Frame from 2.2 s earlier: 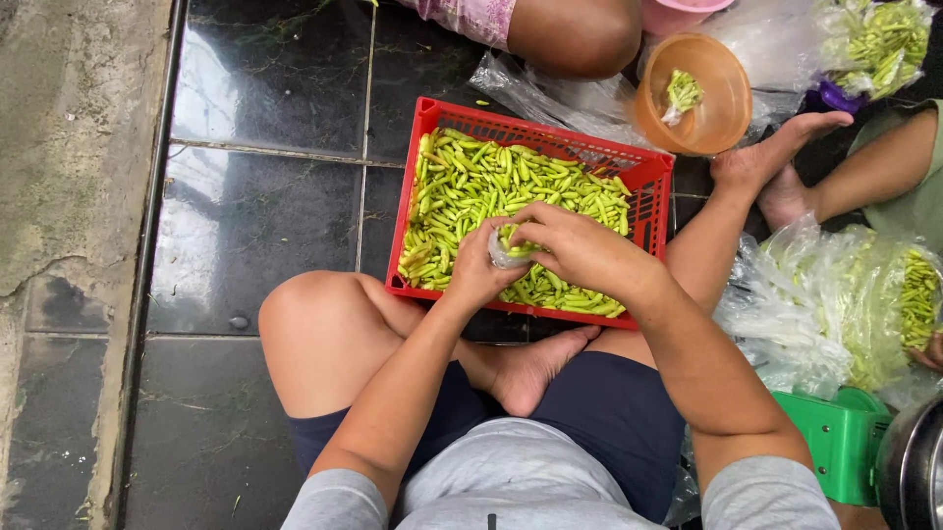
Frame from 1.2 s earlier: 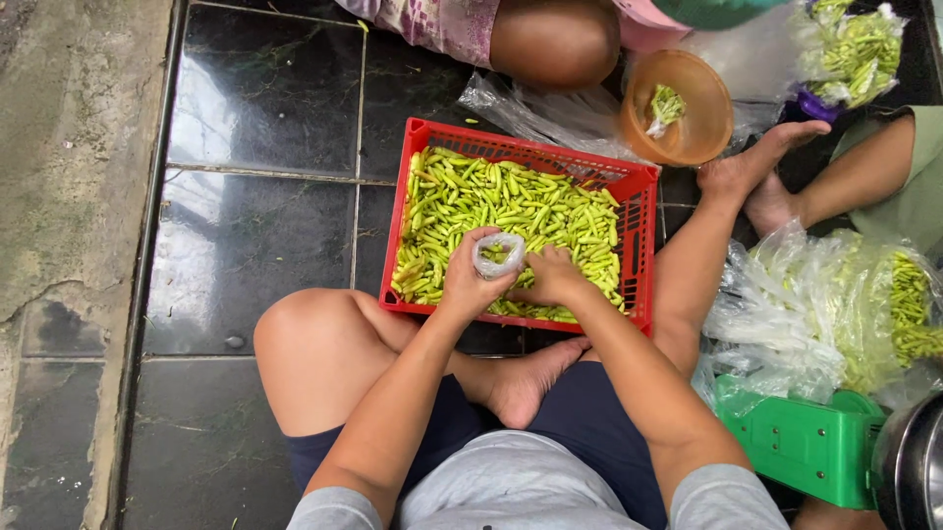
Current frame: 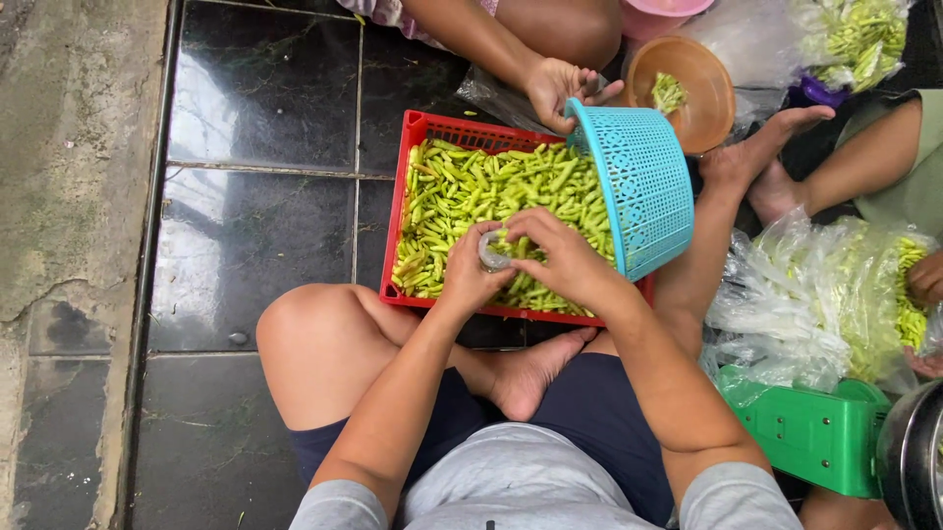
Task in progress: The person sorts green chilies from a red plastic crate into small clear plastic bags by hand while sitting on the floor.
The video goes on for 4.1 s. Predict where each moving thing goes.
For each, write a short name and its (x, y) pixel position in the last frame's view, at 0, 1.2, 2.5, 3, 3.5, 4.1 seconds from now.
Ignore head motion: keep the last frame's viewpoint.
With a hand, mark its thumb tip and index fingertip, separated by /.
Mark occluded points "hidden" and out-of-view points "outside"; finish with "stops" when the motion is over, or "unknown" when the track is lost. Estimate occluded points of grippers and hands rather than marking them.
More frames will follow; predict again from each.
small clear plastic bag: (494, 250) (487, 256) (484, 236) (493, 229) (497, 241) (491, 269)
left hand: (519, 272)/(499, 227) (518, 267)/(494, 215) (499, 258)/(484, 214) (506, 250)/(477, 215) (511, 258)/(482, 230) (484, 256)/(481, 253)
right hand: (510, 263)/(507, 241) (492, 251)/(490, 253) (483, 268)/(470, 248) (557, 204)/(554, 201) (517, 263)/(522, 219) (490, 271)/(488, 238)

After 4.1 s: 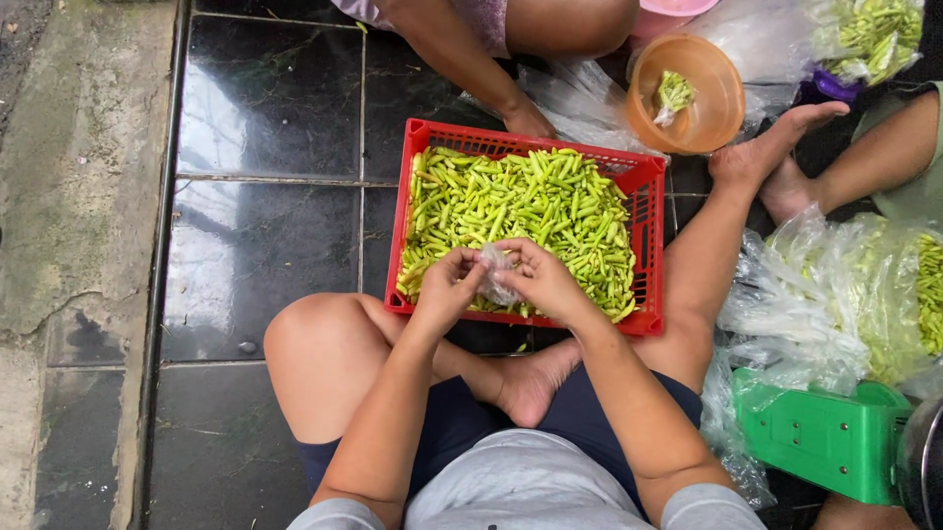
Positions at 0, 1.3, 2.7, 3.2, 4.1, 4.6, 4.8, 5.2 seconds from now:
small clear plastic bag: (495, 277) (485, 260) (538, 251) (565, 338) (550, 399) (561, 429) (545, 415) (546, 391)
left hand: (488, 264)/(484, 261) (480, 273)/(471, 246) (517, 300)/(529, 278) (534, 417)/(547, 399) (551, 388)/(599, 399) (566, 511)/(608, 428) (578, 496)/(625, 424) (566, 432)/(529, 346)
right hand: (494, 279)/(492, 246) (504, 258)/(501, 244) (563, 228)/(575, 166) (709, 280)/(727, 264) (538, 424)/(538, 401) (560, 405)/(555, 416) (545, 401)/(556, 410) (578, 419)/(575, 418)

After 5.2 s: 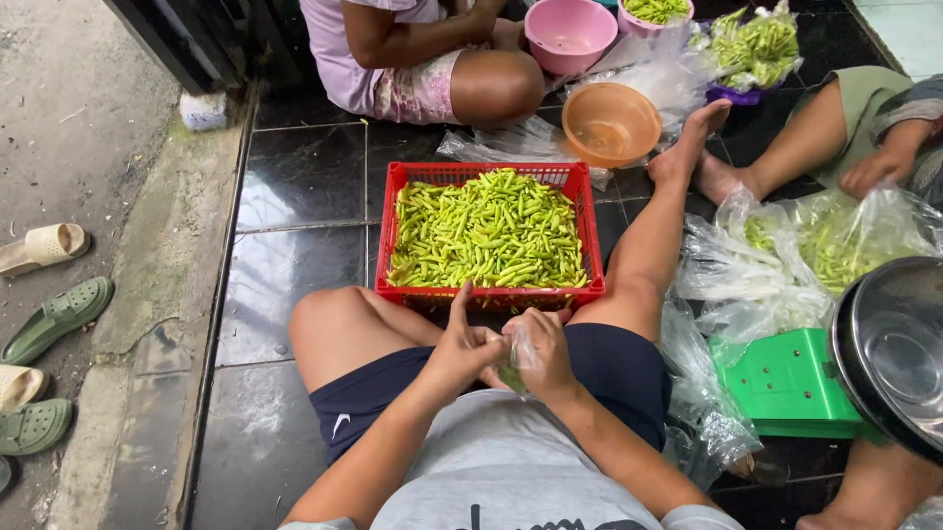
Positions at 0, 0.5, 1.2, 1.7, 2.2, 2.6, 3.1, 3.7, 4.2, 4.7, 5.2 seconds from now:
small clear plastic bag: (516, 361) (511, 369) (534, 356) (513, 384) (517, 387) (616, 172) (612, 123) stops
small clear plastic bag: hidden hidden hidden hidden hidden hidden hidden hidden (689, 296) (655, 226) (566, 220)
left hand: (500, 348)/(469, 291) (504, 340)/(489, 288) (518, 364)/(527, 356) (505, 352)/(517, 333) (506, 323)/(508, 283) (499, 344)/(494, 329) (506, 335)/(505, 336) (523, 332)/(528, 329) (547, 328)/(538, 325) (485, 274)/(487, 255) (509, 292)/(509, 294)
right hand: (503, 332)/(507, 338) (523, 361)/(525, 320) (516, 350)/(519, 350) (507, 357)/(514, 356) (530, 369)/(520, 350) (632, 171)/(627, 168) (675, 311)/(696, 306) (672, 361)/(679, 346) (682, 317)/(688, 316) (661, 236)/(663, 222) (585, 205)/(586, 210)

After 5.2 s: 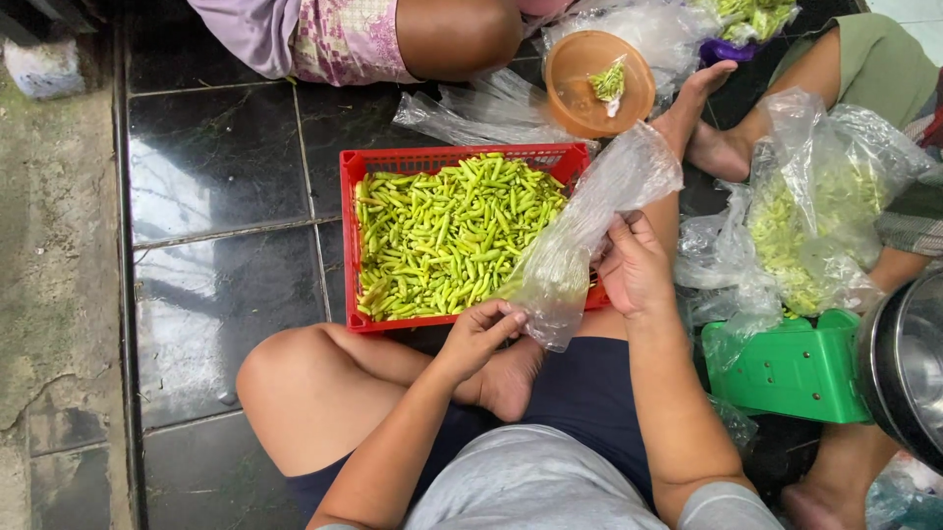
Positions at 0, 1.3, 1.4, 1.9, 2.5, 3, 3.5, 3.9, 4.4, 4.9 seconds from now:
small clear plastic bag: (592, 228) (502, 237) (497, 240) (512, 257) (530, 278) (533, 281) (491, 304) (487, 323) (505, 322) (521, 354)
red plastic crate of green chilies: (471, 238) (471, 238) (471, 238) (471, 238) (474, 229) (490, 249) stops
left hand: (523, 316)/(523, 318) (514, 324)/(498, 263) (512, 307)/(500, 272) (497, 303)/(492, 300) (506, 332)/(499, 307) (514, 345)/(509, 329) (528, 333)/(514, 329) (533, 360)/(519, 353) (528, 361)/(511, 360) (537, 384)/(531, 373)
right hand: (617, 210)/(618, 217) (537, 277)/(534, 263) (521, 291)/(518, 271) (507, 314)/(509, 298) (602, 272)/(600, 272) (604, 266)/(603, 264) (535, 348)/(544, 323) (544, 335)/(543, 328) (546, 341)/(547, 317) (540, 343)/(535, 334)

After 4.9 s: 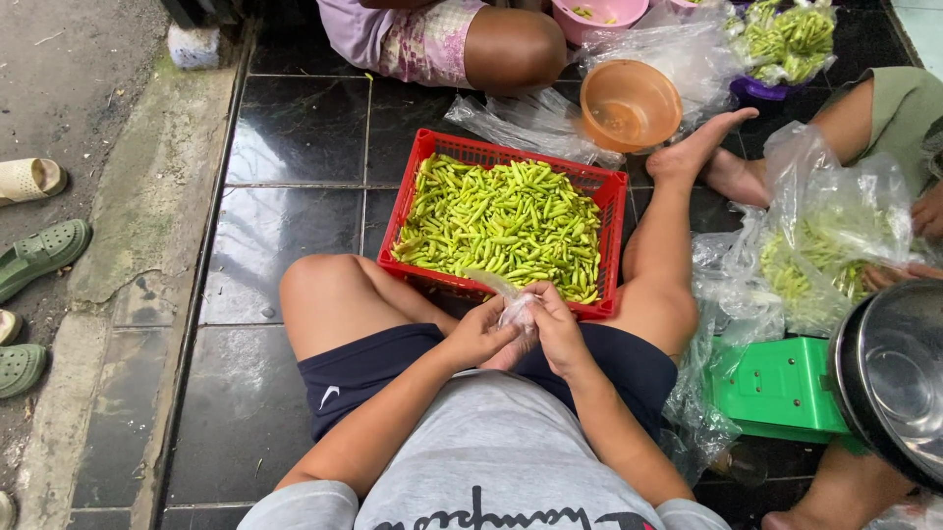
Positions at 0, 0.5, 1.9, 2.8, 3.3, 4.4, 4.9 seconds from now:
small clear plastic bag: (510, 302) (514, 305) (514, 318) (503, 236) (511, 233) (509, 239) (505, 240)
handful of green chilies: hidden hidden hidden hidden hidden (534, 222) (512, 233)
left hand: (518, 325)/(513, 314) (515, 321)/(508, 312) (518, 339)/(517, 297) (513, 261)/(496, 219) (530, 257)/(508, 225) (526, 255)/(511, 225) (522, 255)/(508, 218)
right hand: (530, 300)/(526, 291) (530, 300)/(527, 297) (531, 332)/(532, 312) (526, 260)/(541, 227) (532, 257)/(543, 236) (546, 232)/(531, 208) (535, 237)/(504, 226)

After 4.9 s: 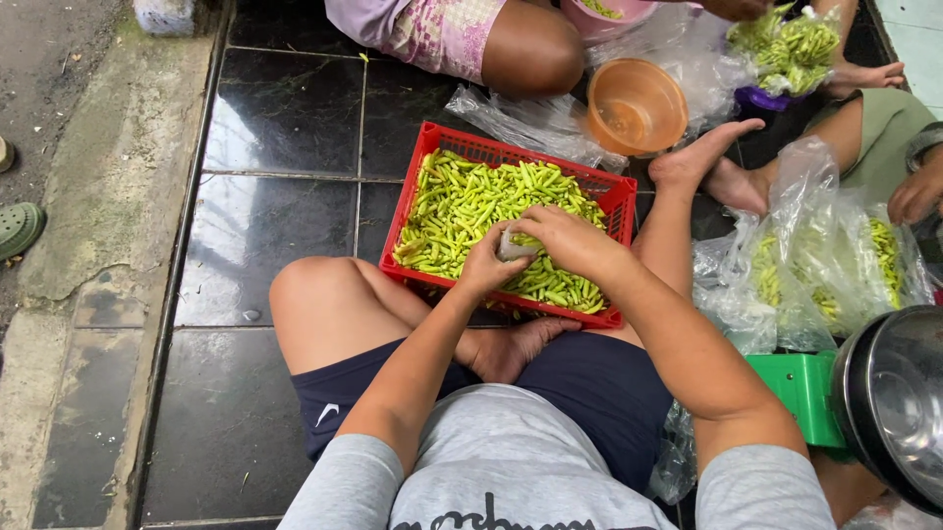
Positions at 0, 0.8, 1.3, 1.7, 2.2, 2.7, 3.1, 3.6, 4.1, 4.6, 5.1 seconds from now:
small clear plastic bag: (514, 244) (515, 243) (512, 242) (507, 238) (516, 244) (514, 240) (519, 245) (510, 245) (509, 246) (506, 245) (499, 223)
handful of green chilies: hidden hidden hidden hidden hidden hidden (570, 226) (523, 239) (519, 237) (516, 233) hidden
left hand: (532, 261)/(518, 221) (531, 261)/(515, 222) (533, 257)/(513, 227) (530, 254)/(510, 225) (528, 252)/(503, 215) (531, 259)/(509, 213) (531, 262)/(520, 227) (529, 259)/(517, 229) (528, 262)/(515, 224) (509, 235)/(494, 223) (489, 200)/(486, 189)
right hand: (548, 244)/(517, 231) (536, 234)/(518, 227) (512, 212)/(523, 173) (515, 222)/(510, 196) (534, 276)/(537, 232) (536, 272)/(536, 244) (559, 239)/(557, 220) (529, 246)/(518, 225) (521, 242)/(517, 222) (528, 230)/(529, 222) (538, 197)/(540, 190)

